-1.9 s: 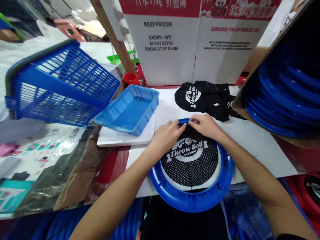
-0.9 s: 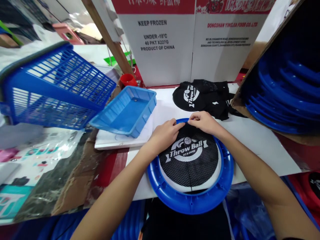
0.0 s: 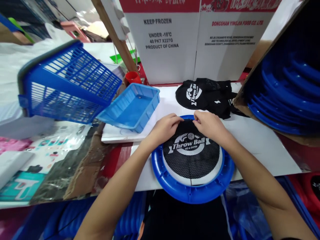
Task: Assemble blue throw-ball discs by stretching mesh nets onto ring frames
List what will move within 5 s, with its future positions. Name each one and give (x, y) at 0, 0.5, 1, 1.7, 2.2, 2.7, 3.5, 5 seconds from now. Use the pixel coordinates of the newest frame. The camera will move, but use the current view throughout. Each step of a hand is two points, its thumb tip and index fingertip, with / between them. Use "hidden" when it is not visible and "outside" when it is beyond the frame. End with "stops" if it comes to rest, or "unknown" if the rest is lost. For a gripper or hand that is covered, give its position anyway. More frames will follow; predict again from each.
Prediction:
blue plastic ring frame: (193, 159) (193, 157) (193, 160) (193, 158) (192, 156) (192, 154) (195, 156) (194, 181)
black Throw Ball mesh net: (191, 150) (192, 148) (192, 150) (194, 154) (191, 151) (191, 151) (194, 154) (189, 167)
left hand: (177, 122)/(184, 122) (191, 174)/(200, 158) (189, 168)/(198, 165) (195, 187)/(200, 187) (191, 187)/(196, 191) (192, 188)/(196, 191) (191, 188)/(194, 192) (187, 142)/(183, 143)
right hand: (195, 120)/(194, 121) (201, 123)/(199, 125) (203, 172)/(198, 169) (209, 184)/(204, 187) (204, 189)/(198, 184) (205, 188)/(200, 193) (209, 189)/(200, 196) (191, 139)/(190, 141)

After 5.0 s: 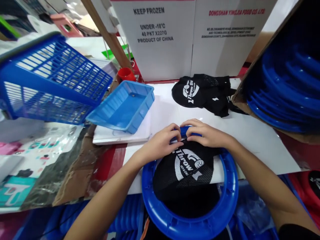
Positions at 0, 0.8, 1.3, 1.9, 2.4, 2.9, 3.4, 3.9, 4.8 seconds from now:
blue plastic ring frame: (190, 183) (187, 181) (187, 182) (187, 183) (191, 168) (188, 167) (188, 177) (186, 183) (187, 183)
black Throw Ball mesh net: (185, 168) (183, 170) (183, 170) (184, 170) (190, 159) (188, 163) (188, 171) (186, 177) (187, 175)
left hand: (183, 142)/(180, 144) (177, 135)/(179, 136) (177, 134)/(180, 136) (176, 136)/(181, 138) (173, 132)/(173, 130) unknown
right hand: (187, 139)/(187, 141) (190, 132)/(182, 137) (189, 132)/(182, 136) (188, 132)/(182, 137) (216, 146)/(211, 143) (209, 148)/(206, 143) (200, 139)/(195, 141) (189, 139)/(188, 140) (188, 130)/(188, 133)

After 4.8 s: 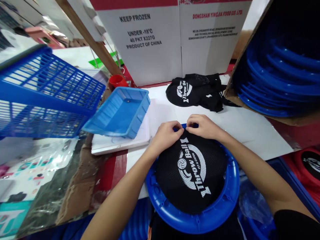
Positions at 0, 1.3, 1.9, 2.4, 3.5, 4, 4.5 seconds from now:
blue plastic ring frame: (193, 178) (202, 171) stops
black Throw Ball mesh net: (191, 171) (201, 164) (202, 164) (201, 162) stops
left hand: (182, 129)/(183, 131) (186, 146)/(180, 144) (176, 136)/(174, 138) (173, 134)/(172, 137) (179, 131)/(180, 133) (178, 128)/(179, 131) (178, 128)/(178, 132)
right hand: (187, 128)/(188, 130) (193, 138)/(188, 135) (199, 130)/(202, 127) (199, 126)/(200, 125) (193, 127)/(194, 127) (191, 123)/(192, 125) (191, 125)/(192, 126)

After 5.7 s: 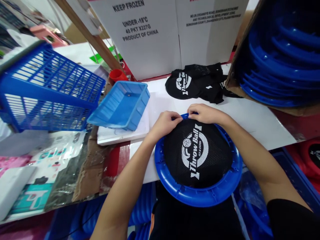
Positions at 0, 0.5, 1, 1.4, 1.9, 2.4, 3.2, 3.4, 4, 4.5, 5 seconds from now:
blue plastic ring frame: (198, 160) (198, 161) (201, 146) (197, 160) (194, 164) (194, 161) stops
black Throw Ball mesh net: (197, 153) (196, 154) (198, 141) (194, 156) (192, 158) (192, 154) (189, 152) stops
left hand: (181, 119)/(183, 122) (180, 122)/(184, 123) (173, 123)/(169, 128) (187, 134)/(186, 131) (185, 137)/(180, 131) (174, 125)/(174, 127) (170, 121)/(173, 124) (170, 122)/(174, 123) (172, 121)/(173, 121) (171, 122)/(174, 122) (178, 122)/(180, 121)
right hand: (188, 117)/(190, 118) (187, 117)/(190, 119) (204, 115)/(205, 115) (194, 133)/(187, 129) (198, 128)/(200, 126) (196, 118)/(198, 119) (197, 118)/(199, 120) (197, 118)/(198, 120) (198, 118)/(199, 120) (197, 118)/(198, 120) (191, 116)/(192, 118)

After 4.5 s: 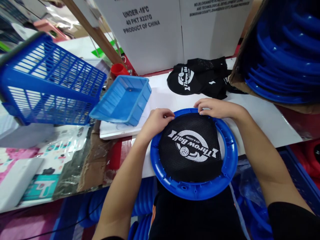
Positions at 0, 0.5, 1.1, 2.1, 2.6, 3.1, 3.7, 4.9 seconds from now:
black Throw Ball mesh net: (190, 147) (190, 148) (190, 148) (191, 147) (190, 148) (190, 148) (192, 149) (194, 153)
left hand: (172, 118)/(175, 118) (179, 118)/(182, 117) (179, 115)/(181, 117) (180, 112)/(183, 113) (182, 113)/(184, 114) (183, 115)/(186, 114) (171, 121)/(173, 116) (172, 127)/(166, 134)
right hand: (199, 114)/(200, 116) (193, 112)/(193, 114) (191, 112)/(192, 114) (187, 110)/(187, 112) (184, 111)/(184, 113) (187, 113)/(187, 114) (192, 114)/(188, 113) (203, 127)/(202, 126)

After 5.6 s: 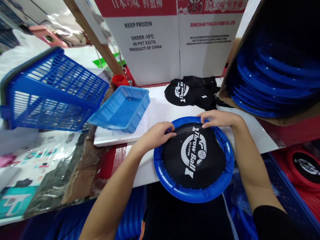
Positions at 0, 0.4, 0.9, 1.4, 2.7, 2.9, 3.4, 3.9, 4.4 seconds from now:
left hand: (176, 134)/(174, 134) (174, 128)/(173, 129) (172, 126)/(174, 122) (171, 127)/(174, 123) (176, 123)/(177, 126) (175, 122)/(176, 125) (178, 122)/(179, 124) (178, 123)/(180, 119) (177, 121)/(180, 120)
right hand: (202, 128)/(205, 127) (200, 122)/(203, 122) (200, 121)/(204, 122) (200, 120)/(201, 121) (193, 120)/(196, 121) (193, 120)/(196, 122) (189, 121)/(189, 122) (185, 120)/(185, 121) (185, 120)/(185, 121)

